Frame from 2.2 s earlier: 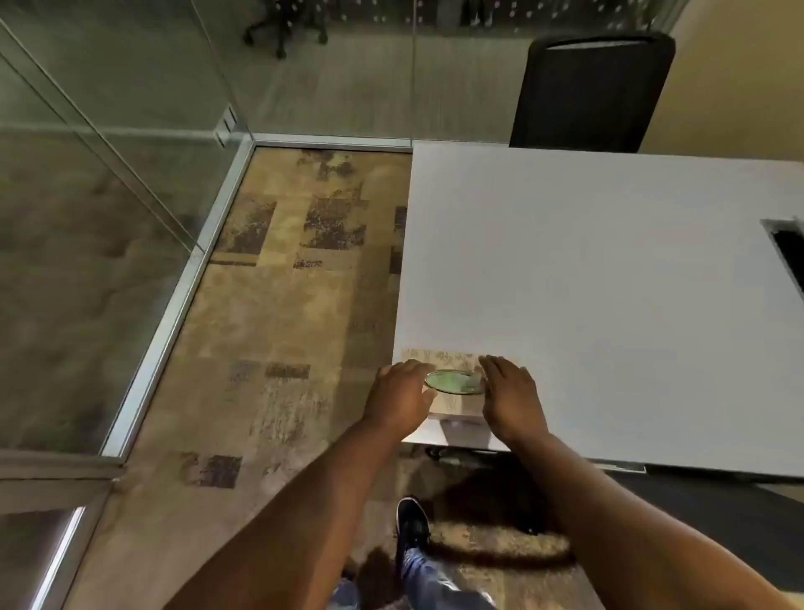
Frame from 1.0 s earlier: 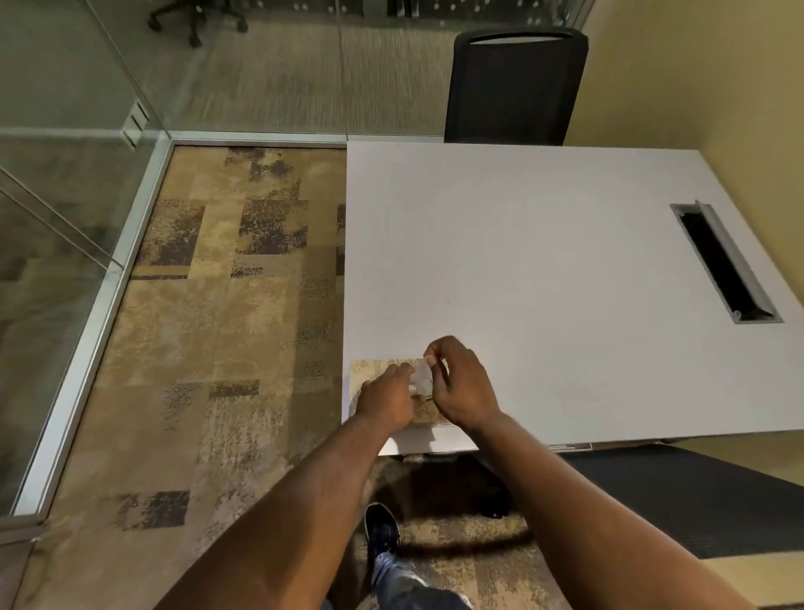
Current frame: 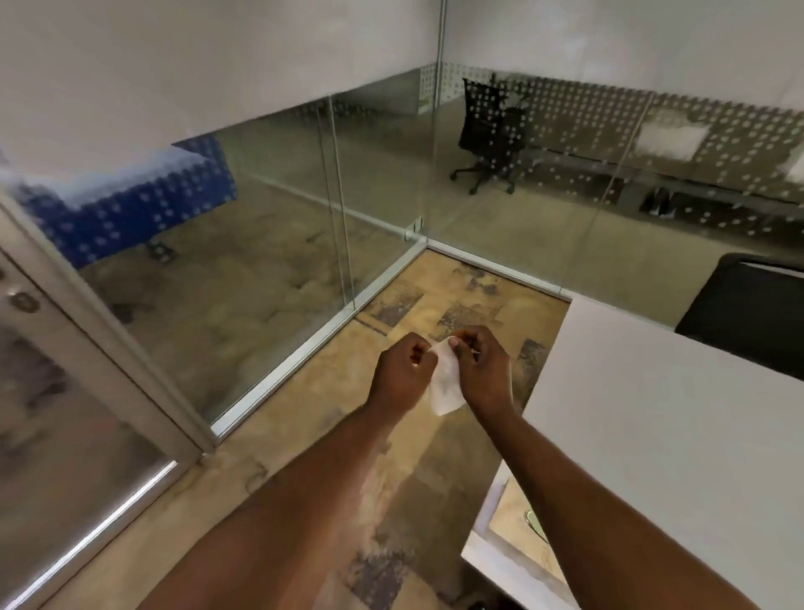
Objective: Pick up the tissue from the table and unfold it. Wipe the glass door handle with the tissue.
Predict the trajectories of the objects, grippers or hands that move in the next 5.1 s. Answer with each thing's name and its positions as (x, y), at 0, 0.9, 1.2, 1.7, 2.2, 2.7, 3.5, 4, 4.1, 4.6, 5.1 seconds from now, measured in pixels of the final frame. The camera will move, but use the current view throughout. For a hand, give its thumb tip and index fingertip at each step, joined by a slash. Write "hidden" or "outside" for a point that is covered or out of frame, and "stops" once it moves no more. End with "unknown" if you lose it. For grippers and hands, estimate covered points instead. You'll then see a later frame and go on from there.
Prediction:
white paper tissue: (445, 377) (99, 304) outside outside outside outside outside outside outside outside outside
left hand: (428, 357)/(428, 360) (70, 274)/(72, 280) outside outside outside outside outside outside stops
right hand: (455, 341)/(452, 339) (101, 304)/(112, 305) outside outside outside outside outside outside outside outside outside

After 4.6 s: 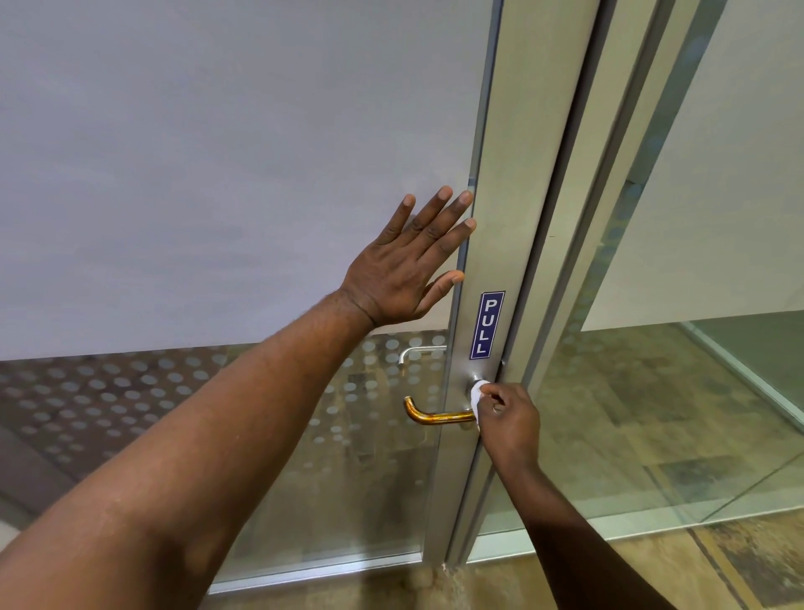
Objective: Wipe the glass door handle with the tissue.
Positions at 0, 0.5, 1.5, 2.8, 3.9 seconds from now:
white paper tissue: (479, 399) (476, 415) (395, 404) (460, 399) (446, 409)
left hand: (459, 260)/(467, 204) (459, 262)/(467, 206) (457, 263)/(463, 207) (434, 383)/(438, 363) (427, 389)/(442, 380)
right hand: (486, 399)/(479, 391) (493, 420)/(482, 400) (401, 411)/(407, 397) (477, 404)/(468, 385) (454, 399)/(454, 375)

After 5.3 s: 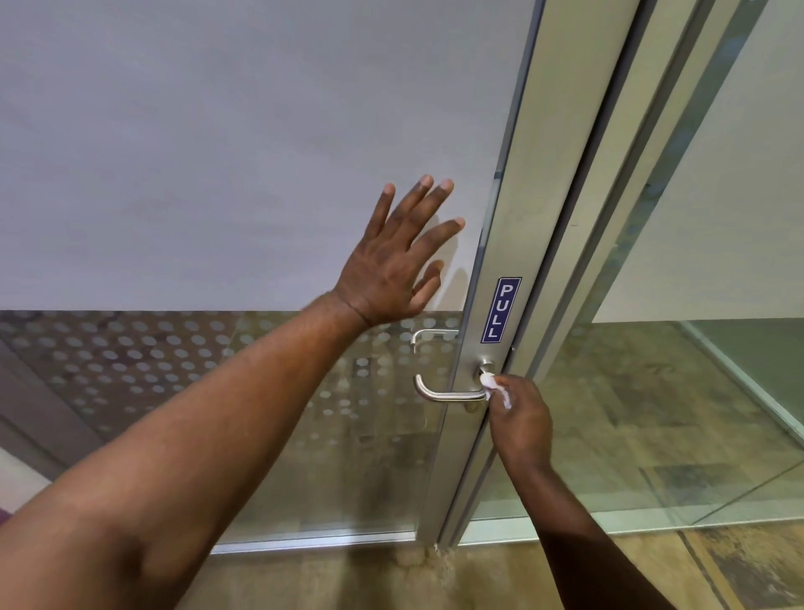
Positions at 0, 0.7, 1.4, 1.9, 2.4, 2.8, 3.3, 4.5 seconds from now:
white paper tissue: (494, 386) (486, 374) (486, 374) (490, 368) (472, 383) (496, 381) (473, 378) (469, 393)
left hand: (431, 259)/(449, 215) (428, 236)/(447, 190) stops
right hand: (495, 393)/(490, 382) (499, 399)/(484, 374) (494, 390)/(484, 370) (496, 380)/(492, 364) (471, 395)/(475, 387) (484, 393)/(494, 385) (467, 399)/(468, 384) (472, 403)/(469, 389)

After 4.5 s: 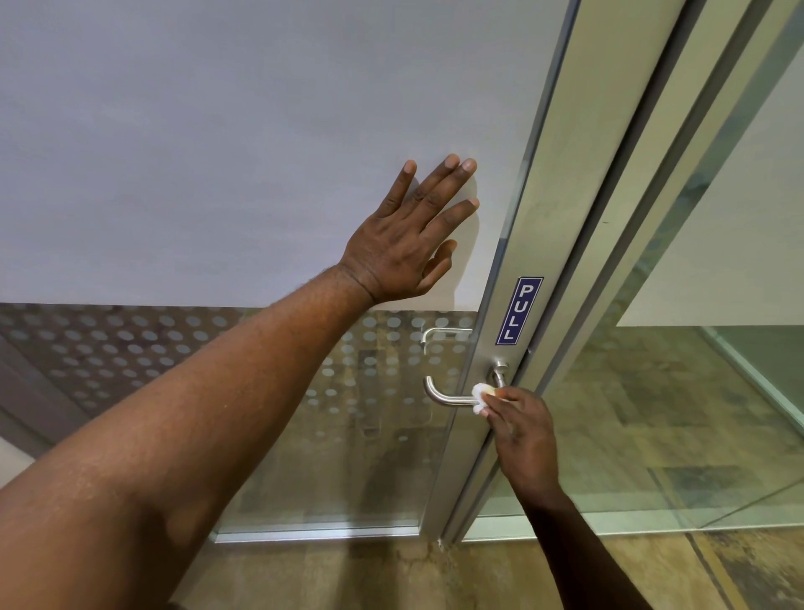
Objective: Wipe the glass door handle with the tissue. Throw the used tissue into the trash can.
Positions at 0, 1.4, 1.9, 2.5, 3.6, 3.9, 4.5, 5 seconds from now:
white paper tissue: (482, 397) (429, 395) (492, 398) (505, 373) (491, 389) (486, 415) (409, 389) (217, 507)
left hand: (446, 232)/(466, 186) (444, 231)/(461, 186) (445, 232)/(464, 184) (446, 231)/(462, 185) (446, 233)/(461, 187) (449, 233)/(464, 188) (394, 396)/(401, 359) (192, 526)/(190, 490)
right hand: (486, 408)/(482, 393) (430, 416)/(421, 400) (503, 415)/(486, 395) (513, 388)/(510, 362) (489, 408)/(494, 388) (483, 425)/(489, 414) (408, 404)/(407, 380) (224, 516)/(220, 477)

